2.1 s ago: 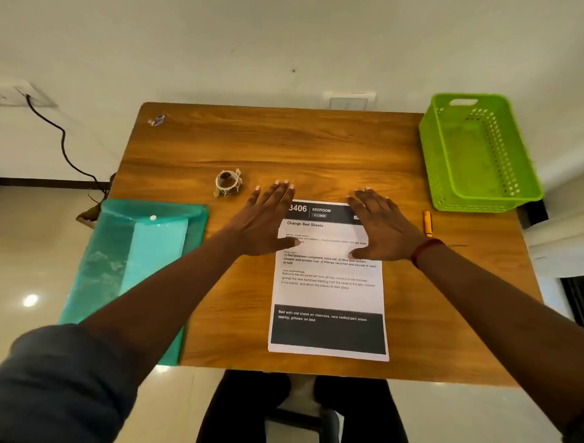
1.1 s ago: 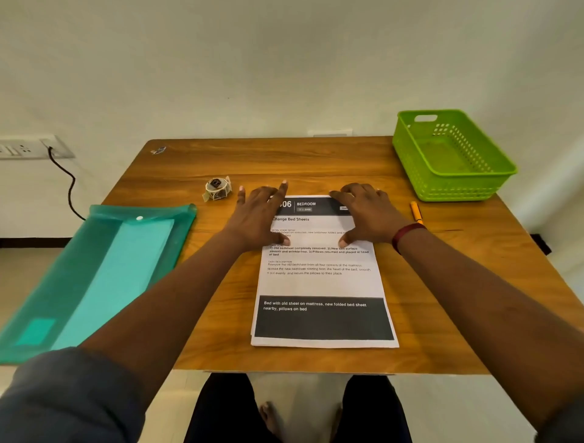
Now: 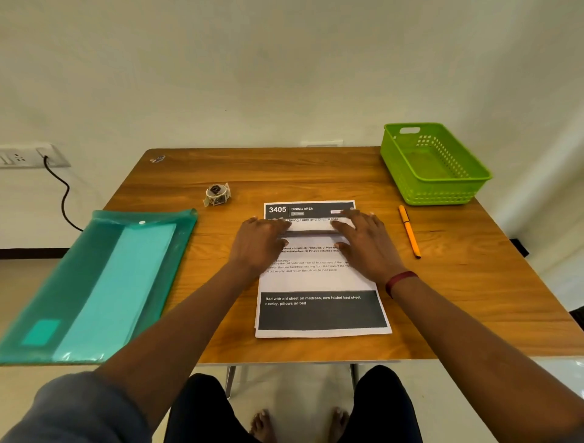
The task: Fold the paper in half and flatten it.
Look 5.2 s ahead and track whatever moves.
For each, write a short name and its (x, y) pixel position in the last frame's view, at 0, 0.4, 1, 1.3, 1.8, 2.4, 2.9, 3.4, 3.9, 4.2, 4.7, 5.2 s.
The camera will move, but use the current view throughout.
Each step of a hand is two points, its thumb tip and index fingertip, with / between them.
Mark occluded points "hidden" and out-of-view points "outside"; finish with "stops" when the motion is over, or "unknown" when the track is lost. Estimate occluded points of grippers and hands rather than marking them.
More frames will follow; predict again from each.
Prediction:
left hand: (288, 241)/(287, 221) (297, 254)/(292, 226) (290, 245)/(282, 222) (291, 244)/(282, 221) (287, 244)/(274, 220) (287, 246)/(273, 215) (279, 241)/(284, 225) (284, 268)/(288, 244) (301, 271)/(294, 243) (307, 279)/(304, 247) (303, 273)/(287, 239) (304, 272)/(290, 239)
right hand: (340, 247)/(337, 226) (323, 252)/(329, 228) (300, 258)/(310, 227) (324, 247)/(332, 223) (335, 245)/(338, 224) (333, 245)/(338, 212) (346, 233)/(345, 223) (337, 269)/(337, 245) (320, 275)/(329, 244) (304, 278)/(311, 246) (323, 274)/(334, 243) (333, 272)/(337, 250)

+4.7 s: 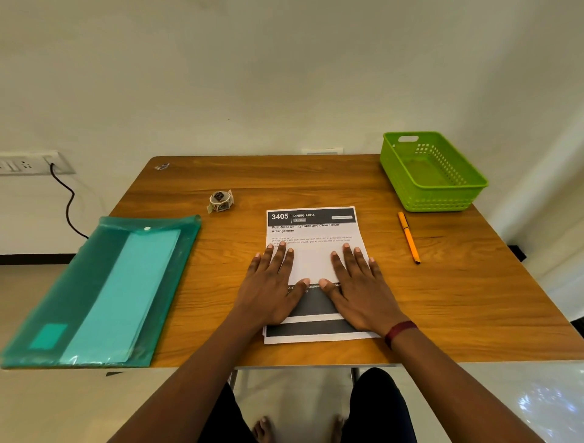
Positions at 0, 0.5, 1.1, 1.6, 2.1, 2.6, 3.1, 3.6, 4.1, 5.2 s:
printed paper sheet headed 3406: (314, 283) (316, 284) (316, 282) (314, 285) (315, 282) (319, 274) (310, 272) (315, 273) (314, 274) (273, 279)
left hand: (305, 279)/(289, 245) (307, 278)/(292, 245) (293, 272)/(280, 243) (276, 264)/(273, 237) (276, 269)/(279, 261) (294, 281)/(291, 266) (310, 281)/(303, 252) (308, 279)/(290, 247) (308, 279)/(289, 246) (115, 262)/(97, 250)
right hand: (325, 280)/(335, 249) (335, 278)/(338, 256) (336, 276)/(337, 238) (351, 260)/(351, 247) (351, 269)/(350, 261) (341, 289)/(345, 279) (316, 280)/(316, 254) (322, 285)/(334, 250) (320, 284)/(334, 250) (183, 253)/(179, 233)

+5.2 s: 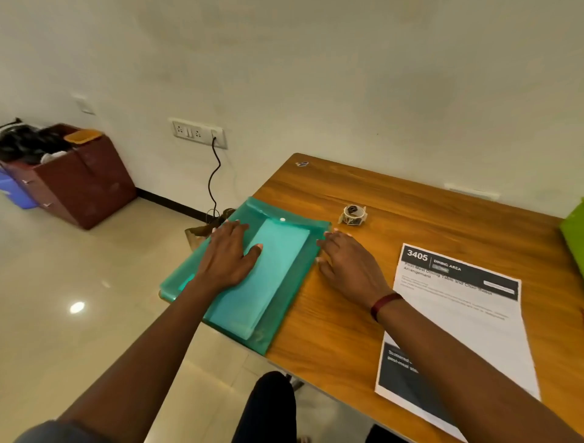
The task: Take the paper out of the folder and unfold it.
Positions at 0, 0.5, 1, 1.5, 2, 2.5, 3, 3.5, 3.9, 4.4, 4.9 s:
white envelope: hidden hidden hidden hidden (261, 282) (261, 281) (276, 241) (290, 210) (289, 184) (289, 180) (355, 222)
left hand: (260, 244)/(246, 227) (234, 238)/(225, 235) (233, 236)/(223, 229) (231, 234)/(222, 230) (231, 233)/(221, 226) (231, 233)/(222, 228) (233, 233)/(223, 230) (229, 231)/(224, 234) (230, 233)/(225, 237) (238, 219)/(228, 206) (322, 240)/(295, 192)
right hand: (317, 258)/(317, 237) (291, 229)/(292, 222) (300, 219)/(296, 221) (310, 201)/(308, 198) (298, 222)/(297, 218) (301, 224)/(293, 221) (306, 190)/(297, 189) (311, 154)/(296, 146) (306, 138)/(289, 129) (339, 140)/(334, 131) (422, 231)/(431, 228)

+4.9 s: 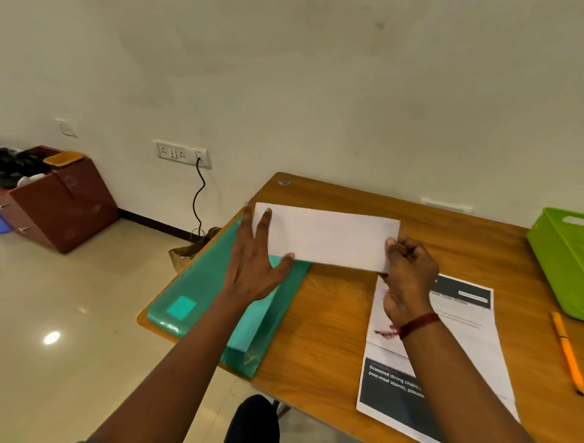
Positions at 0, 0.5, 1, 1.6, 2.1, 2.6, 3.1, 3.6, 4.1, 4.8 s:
printed paper sheet headed 3406: (461, 352) (461, 352) (461, 352) (461, 352) (461, 352) (461, 352) (461, 352) (461, 352) (452, 351) (491, 342)
white envelope: (327, 237) (393, 292) (400, 309) (398, 302) (402, 297) (407, 296) (404, 297) (406, 297) (361, 275) (349, 274)
left hand: (297, 257)/(270, 211) (392, 325)/(404, 265) (398, 336)/(423, 285) (382, 322)/(415, 274) (409, 309)/(419, 277) (419, 335)/(442, 266) (418, 333)/(444, 273) (387, 319)/(417, 267) (345, 299)/(360, 252) (336, 298)/(346, 249)
right hand: (391, 244)/(399, 240) (463, 308)/(469, 303) (469, 324)/(477, 317) (453, 343)/(465, 321) (476, 332)/(483, 321) (477, 330)/(482, 302) (467, 322)/(465, 320) (473, 324)/(478, 306) (451, 332)/(457, 316) (486, 328)/(494, 313)

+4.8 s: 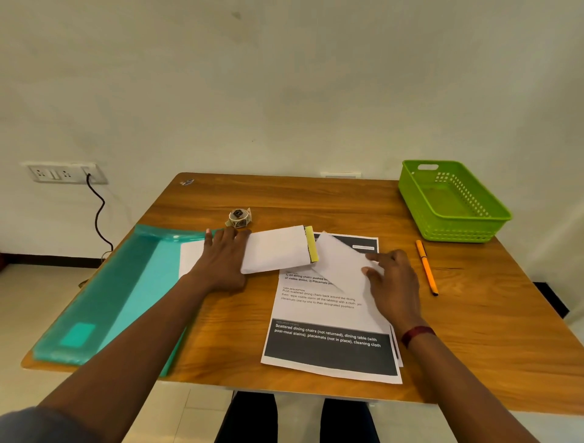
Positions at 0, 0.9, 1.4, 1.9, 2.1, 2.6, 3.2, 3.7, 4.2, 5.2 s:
printed paper sheet headed 3406: (351, 274) (370, 278) (375, 277) (377, 273) (376, 272) (371, 269) (374, 266) (364, 260) (375, 268) (382, 259)
white envelope: (254, 253) (261, 259) (260, 264) stops
left hand: (248, 278)/(249, 231) (255, 284)/(262, 235) (254, 289)/(263, 242) (259, 292)/(264, 244) (259, 293)/(264, 244) (262, 287)/(259, 239) (265, 291)/(261, 239) (270, 288)/(260, 238) (270, 293)/(263, 242) (265, 293)/(261, 241)
right hand: (368, 267)/(373, 253) (377, 256)/(373, 255) (375, 257)/(373, 256) (377, 252)/(374, 252) (378, 251)/(374, 252) (376, 247)/(373, 248) (376, 244)/(372, 244) (375, 241)/(371, 243) (376, 246)/(373, 247) (392, 238)/(388, 239)

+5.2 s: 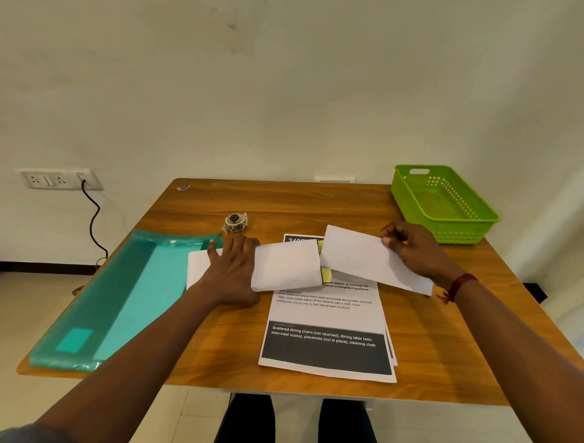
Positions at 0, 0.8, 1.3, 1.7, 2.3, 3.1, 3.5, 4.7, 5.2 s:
printed paper sheet headed 3406: (374, 259) (369, 273) (365, 271) (362, 275) (368, 260) hidden hidden hidden hidden
white envelope: (258, 268) (261, 266) (265, 268) (281, 269) (275, 263) (316, 266) (322, 250) (336, 240) (334, 231)
left hand: (262, 295)/(257, 244) (264, 294)/(262, 242) (274, 296)/(266, 244) (287, 295)/(282, 242) (282, 292)/(273, 240) (319, 294)/(310, 242) (335, 279)/(305, 224) (341, 163)/(339, 160) (332, 163)/(333, 163)
right hand: (385, 240)/(381, 241) (373, 248)/(371, 256) (367, 248)/(367, 254) (349, 242)/(345, 242) (401, 264)/(408, 259) (378, 270)/(377, 264) (375, 246)/(408, 221) (355, 163)/(367, 155) (375, 168)/(374, 149)

